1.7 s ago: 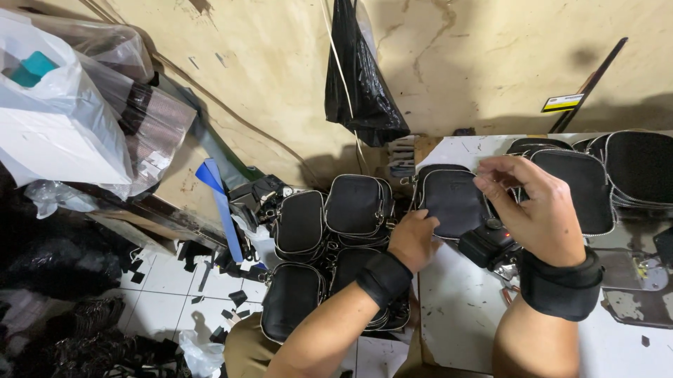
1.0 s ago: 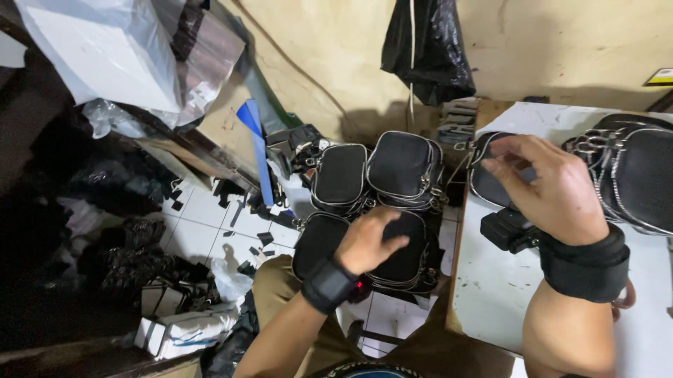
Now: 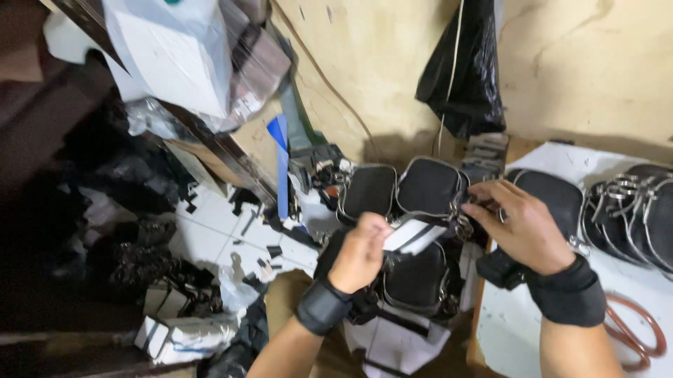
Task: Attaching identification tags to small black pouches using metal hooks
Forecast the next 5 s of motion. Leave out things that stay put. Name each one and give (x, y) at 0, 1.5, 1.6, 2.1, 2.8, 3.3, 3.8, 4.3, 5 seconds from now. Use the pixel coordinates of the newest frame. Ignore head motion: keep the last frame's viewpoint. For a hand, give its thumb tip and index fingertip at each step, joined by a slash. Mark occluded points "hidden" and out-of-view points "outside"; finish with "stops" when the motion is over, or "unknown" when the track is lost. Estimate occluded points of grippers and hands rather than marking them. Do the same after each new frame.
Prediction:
black pouch panel with white striped backing: (414, 234) (414, 240) (412, 241) (400, 244) (394, 246) (395, 245) (391, 247) (379, 248) (388, 253)
left hand: (382, 232)/(385, 230) (397, 231)/(397, 222) (398, 232)/(398, 224) (397, 232)/(396, 223) (395, 233)/(396, 223) (394, 233)/(395, 224) (392, 234)/(393, 229) (378, 231)/(380, 222) (382, 236)/(382, 229)
right hand: (469, 210)/(471, 191) (423, 218)/(424, 215) (424, 220)/(425, 217) (419, 218)/(419, 216) (410, 225)/(413, 215) (420, 222)/(421, 219) (418, 225)/(416, 221) (431, 218)/(430, 215) (417, 222)/(415, 226)

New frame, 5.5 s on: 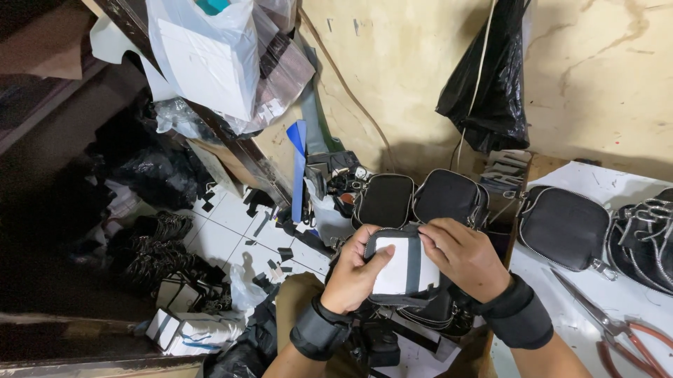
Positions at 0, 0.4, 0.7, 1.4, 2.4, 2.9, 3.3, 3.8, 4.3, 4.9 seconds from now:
black pouch panel with white striped backing: (405, 265) (403, 265) (401, 265) (400, 263) (400, 265) (404, 244) (421, 215) (407, 224) (416, 249) (412, 259)
left hand: (392, 246)/(391, 238) (388, 244)/(387, 237) (383, 243)/(382, 234) (384, 243)/(384, 229) (382, 241)/(381, 229) (388, 243)/(380, 218) (389, 238)/(383, 227) (389, 237)/(385, 234) (398, 252)/(405, 242) (404, 253)/(407, 239)
right hand: (424, 238)/(423, 229) (434, 234)/(432, 236) (427, 239)/(425, 229) (422, 232)/(419, 231) (434, 228)/(433, 223) (426, 236)/(430, 225) (443, 204)/(445, 210) (416, 229)/(427, 208) (410, 239)/(406, 237) (414, 242)/(410, 240)

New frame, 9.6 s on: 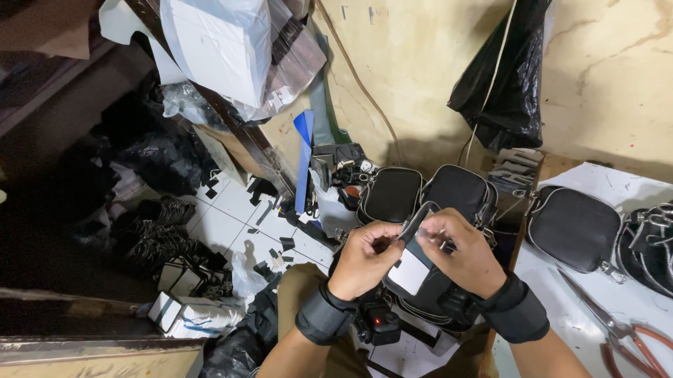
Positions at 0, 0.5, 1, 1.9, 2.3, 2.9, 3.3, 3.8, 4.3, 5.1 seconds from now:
black pouch panel with white striped backing: (413, 255) (412, 257) (411, 259) (408, 256) (407, 257) (412, 254) (413, 255) (411, 254) (423, 236) (415, 247)
left hand: (406, 243)/(413, 227) (407, 246)/(413, 232) (404, 245)/(413, 232) (409, 243)/(413, 233) (408, 243)/(413, 232) (403, 241)/(410, 230) (405, 242)/(412, 232) (401, 242)/(408, 231) (390, 231)/(375, 201) (408, 236)/(408, 217)
right hand: (422, 237)/(424, 227) (423, 236)/(423, 232) (422, 237)/(421, 236) (423, 236)/(419, 233) (425, 235)/(423, 237) (434, 231)/(435, 228) (430, 236)/(431, 234) (442, 231)/(442, 227) (458, 208)/(462, 192) (426, 232)/(424, 222)

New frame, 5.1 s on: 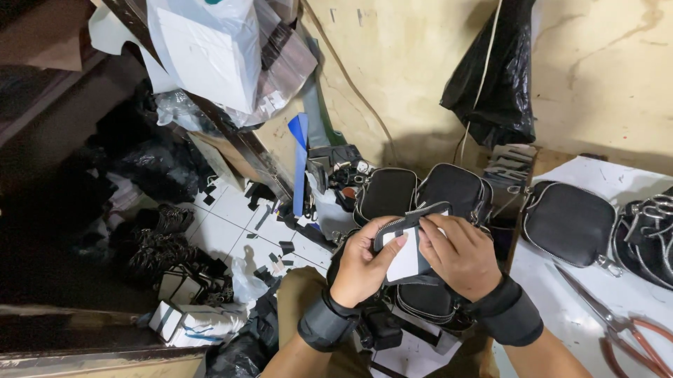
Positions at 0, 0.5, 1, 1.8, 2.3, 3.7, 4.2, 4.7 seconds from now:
black pouch panel with white striped backing: (411, 248) (409, 248) (408, 247) (408, 246) (403, 252) (402, 258) stops

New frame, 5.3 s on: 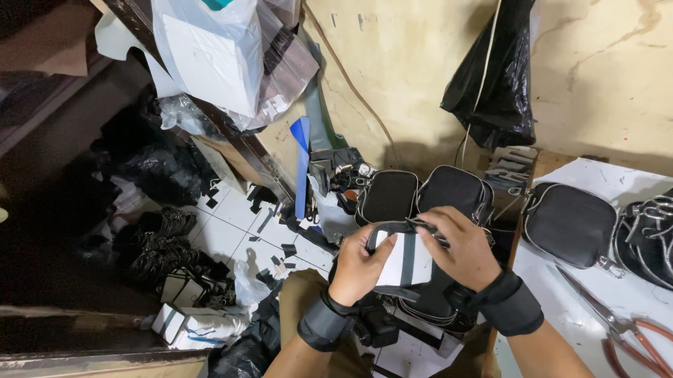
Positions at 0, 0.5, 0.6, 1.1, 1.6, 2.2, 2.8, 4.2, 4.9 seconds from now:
black pouch panel with white striped backing: (405, 257) (398, 246) (398, 244) (415, 223) (519, 216) (574, 222) stops
black pouch panel with white striped backing: (336, 266) (336, 266) (336, 266) (336, 266) (336, 266) (336, 266) (352, 267) (377, 245) (401, 242)
left hand: (394, 237)/(397, 224) (380, 230)/(380, 212) (381, 225)/(380, 207) (361, 218)/(366, 210) (384, 232)/(386, 223) (356, 240)/(353, 233) (342, 266)/(332, 263) (337, 225)/(326, 218) (378, 230)/(380, 227)
right hand: (421, 231)/(419, 219) (427, 220)/(432, 197) (429, 225)/(427, 203) (452, 216)/(448, 215) (532, 202)/(535, 196) (460, 217)/(471, 203) (380, 269)/(380, 247) (401, 246)/(403, 239) (429, 225)/(435, 193)

